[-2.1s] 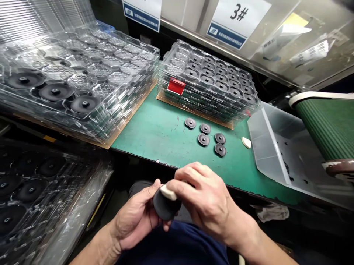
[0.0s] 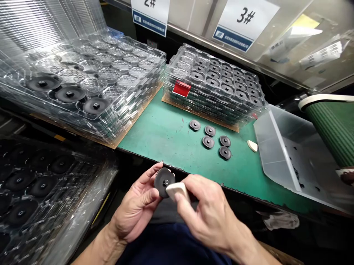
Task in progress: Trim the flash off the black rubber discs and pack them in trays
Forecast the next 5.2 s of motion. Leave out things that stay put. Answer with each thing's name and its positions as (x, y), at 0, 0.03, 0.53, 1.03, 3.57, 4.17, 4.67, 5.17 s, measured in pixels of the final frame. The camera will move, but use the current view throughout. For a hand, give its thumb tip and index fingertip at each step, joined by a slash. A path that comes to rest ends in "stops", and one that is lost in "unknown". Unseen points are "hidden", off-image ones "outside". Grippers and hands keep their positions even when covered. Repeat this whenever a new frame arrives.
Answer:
black rubber disc: (165, 182) (166, 182) (166, 186) (169, 185) outside hidden hidden hidden
black rubber disc: (195, 125) (195, 125) (195, 125) (195, 125) (195, 125) (197, 161) (187, 188) (181, 187)
white wedge-shaped sponge: (177, 191) (175, 195) (182, 183) (193, 189) hidden hidden (202, 218) (218, 180)
left hand: (161, 187)/(162, 166) (164, 190)/(162, 166) (160, 191)/(161, 167) (165, 185)/(165, 166) (190, 130)/(188, 123) (192, 170)/(213, 145) (194, 201)/(189, 170) (193, 200)/(179, 163)
right hand: (179, 191)/(183, 202) (178, 192)/(183, 204) (187, 187)/(191, 197) (192, 178)/(187, 184) unknown

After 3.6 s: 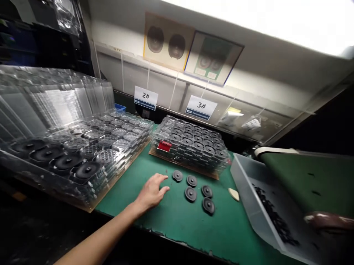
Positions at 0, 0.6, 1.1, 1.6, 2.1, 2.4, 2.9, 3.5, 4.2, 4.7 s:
black rubber disc: (177, 176) (178, 222) (164, 264) (158, 262) outside outside (152, 264) outside (148, 253) outside
white wedge-shaped sponge: hidden hidden outside (187, 246) outside outside outside (168, 262) (166, 262) (159, 252)
left hand: (170, 185)/(169, 178) (172, 235)/(189, 202) outside/(164, 236) outside/(155, 228) outside/(156, 235) (147, 264)/(153, 235) (148, 245)/(157, 236) (150, 251)/(162, 257) (142, 253)/(142, 231) (142, 247)/(155, 245)

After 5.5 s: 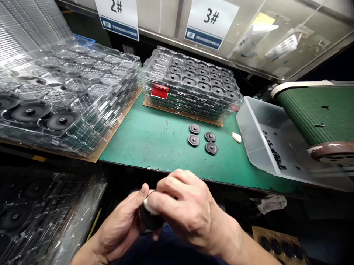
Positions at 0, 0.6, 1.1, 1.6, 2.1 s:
black rubber disc: (151, 215) (147, 186) (147, 200) (143, 187) (141, 191)
white wedge-shaped sponge: (149, 205) (165, 185) (146, 193) (153, 199) (172, 180)
left hand: (151, 187)/(162, 202) (137, 186)/(141, 168) (142, 184)/(156, 185) (145, 203)/(134, 172) (128, 196)/(138, 172)
right hand: (152, 216)/(152, 205) (164, 189)/(163, 196) (151, 203)/(153, 200) (153, 199)/(156, 208) (171, 173)/(166, 175)

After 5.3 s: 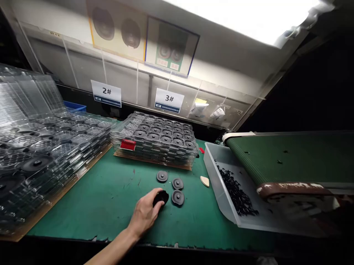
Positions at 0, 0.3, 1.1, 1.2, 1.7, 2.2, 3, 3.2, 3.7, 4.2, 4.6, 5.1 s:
black rubber disc: (161, 198) outside outside outside outside outside outside outside outside outside outside outside
left hand: (161, 203)/(163, 193) outside/(147, 250) outside/(125, 242) outside/(123, 245) outside/(123, 251) outside/(124, 259) outside/(117, 251) outside/(122, 257) outside/(112, 253) outside outside/(113, 249) outside

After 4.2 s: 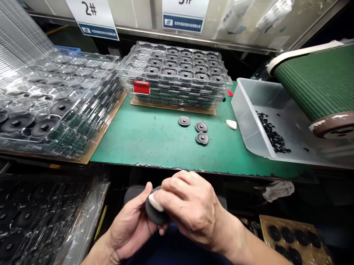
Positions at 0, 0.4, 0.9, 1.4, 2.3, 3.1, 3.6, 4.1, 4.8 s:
black rubber disc: (158, 208) (161, 181) (158, 210) (156, 181) (149, 193) (152, 194) (156, 206) (154, 183) (153, 189)
white wedge-shaped sponge: (156, 202) (171, 193) (158, 198) (160, 185) (166, 191) (168, 191) (159, 193) (159, 190) (170, 210)
left hand: (154, 183)/(165, 195) (158, 191)/(153, 168) (154, 183)/(167, 201) (158, 197)/(149, 169) (140, 196)/(146, 171) (142, 183)/(151, 175) (152, 187)/(159, 196) (151, 193)/(151, 171) (142, 188)/(145, 170)
right hand: (165, 204)/(161, 199) (172, 195)/(178, 207) (162, 205)/(158, 199) (161, 191)/(163, 204) (164, 197)/(174, 210) (167, 196)/(176, 206) (160, 198)/(166, 199) (162, 188)/(169, 202) (162, 187)/(165, 204)

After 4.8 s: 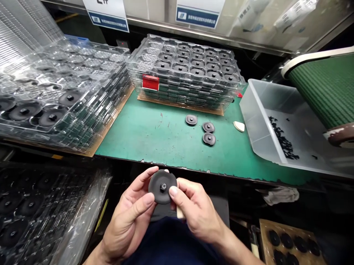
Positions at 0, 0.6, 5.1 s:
black rubber disc: (163, 187) (167, 202) hidden
white wedge-shaped sponge: (180, 211) (178, 227) hidden
left hand: (152, 186)/(154, 167) (175, 188)/(171, 187) unknown
right hand: (172, 186)/(175, 203) (177, 202)/(180, 225) unknown

